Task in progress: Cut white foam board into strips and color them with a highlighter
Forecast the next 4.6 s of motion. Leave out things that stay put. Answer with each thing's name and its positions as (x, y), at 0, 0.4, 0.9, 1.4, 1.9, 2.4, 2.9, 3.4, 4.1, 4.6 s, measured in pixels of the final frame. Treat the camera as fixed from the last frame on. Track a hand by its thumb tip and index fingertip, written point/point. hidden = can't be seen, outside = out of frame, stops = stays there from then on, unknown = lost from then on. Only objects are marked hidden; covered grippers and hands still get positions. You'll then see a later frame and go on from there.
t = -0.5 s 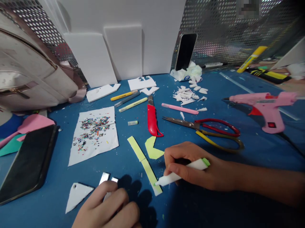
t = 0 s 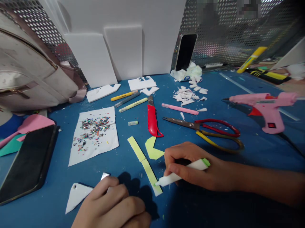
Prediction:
right hand: (168, 174)/(179, 177) (169, 173)/(178, 176) (168, 173)/(178, 177) (167, 171)/(180, 177) (167, 173)/(178, 177) (168, 174)/(176, 179) stops

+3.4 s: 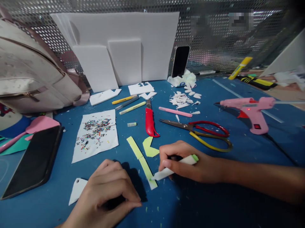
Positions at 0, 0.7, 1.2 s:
left hand: (140, 201)/(138, 207) (137, 196)/(144, 201) (128, 184)/(131, 184)

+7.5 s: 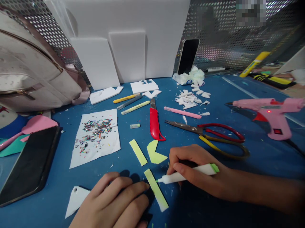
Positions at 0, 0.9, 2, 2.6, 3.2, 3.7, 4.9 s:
white highlighter with green tip: (188, 174) (192, 186) (184, 177) (191, 193) (191, 196) (191, 198) (194, 196)
left hand: (147, 211)/(147, 199) (158, 204)/(150, 167) (145, 202)/(148, 169) (143, 203)/(149, 169) (143, 204)/(149, 169) stops
right hand: (172, 164)/(174, 177) (175, 180)/(182, 190) (169, 173)/(172, 177) (172, 187)/(182, 196) (175, 193)/(183, 203) (175, 195)/(183, 206) (176, 189)/(185, 204)

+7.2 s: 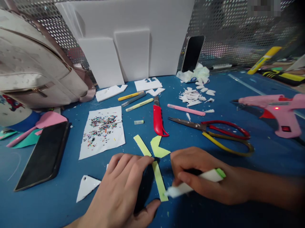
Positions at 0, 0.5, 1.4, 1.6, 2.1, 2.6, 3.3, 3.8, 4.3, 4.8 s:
white highlighter with green tip: (195, 184) (196, 185) (199, 188) (202, 192) (197, 177) (191, 172) (192, 175) (201, 163) (201, 165) (202, 167)
green-colored foam strip: (160, 181) (161, 192) (161, 192) (161, 192) (160, 193) (161, 192) (161, 192) (136, 156) (134, 149) (134, 149)
left hand: (151, 192)/(154, 164) (155, 204)/(153, 168) (155, 204)/(154, 169) (155, 204)/(154, 168) (156, 204)/(155, 168) (154, 204)/(155, 169) (157, 207)/(155, 169) (130, 166)/(126, 138) (137, 161)/(129, 129) (138, 160)/(134, 127)
right hand: (180, 179)/(186, 194) (183, 181)/(186, 191) (184, 179)/(188, 194) (185, 180)/(190, 195) (183, 171)/(190, 185) (179, 166)/(186, 179) (177, 168)/(182, 178) (190, 149)/(188, 166) (191, 152)/(186, 170) (190, 153)/(187, 170)

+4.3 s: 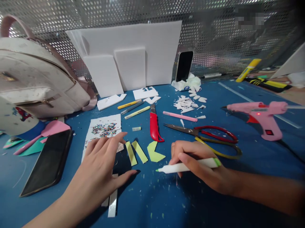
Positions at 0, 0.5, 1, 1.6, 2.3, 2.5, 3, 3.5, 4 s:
white highlighter with green tip: (188, 166) (189, 168) (190, 168) (192, 173) (182, 180) (185, 188) (186, 192) (185, 194) (189, 199)
green-colored foam strip: (140, 151) (140, 151) (140, 153) (147, 172) (151, 189) stops
left hand: (135, 166)/(127, 135) (135, 165)/(132, 134) (140, 160)/(136, 124) (137, 183)/(144, 139) (145, 198)/(144, 153) (149, 199)/(143, 153) (148, 196)/(142, 154) (148, 195)/(142, 153) (141, 192)/(142, 153)
right hand: (179, 155)/(177, 171) (179, 155)/(178, 171) (180, 157)/(179, 171) (181, 163)/(180, 174) (170, 178)/(172, 185) (174, 187)/(173, 194) (175, 197)/(176, 203) (176, 206)/(176, 209) (180, 209)/(177, 211)

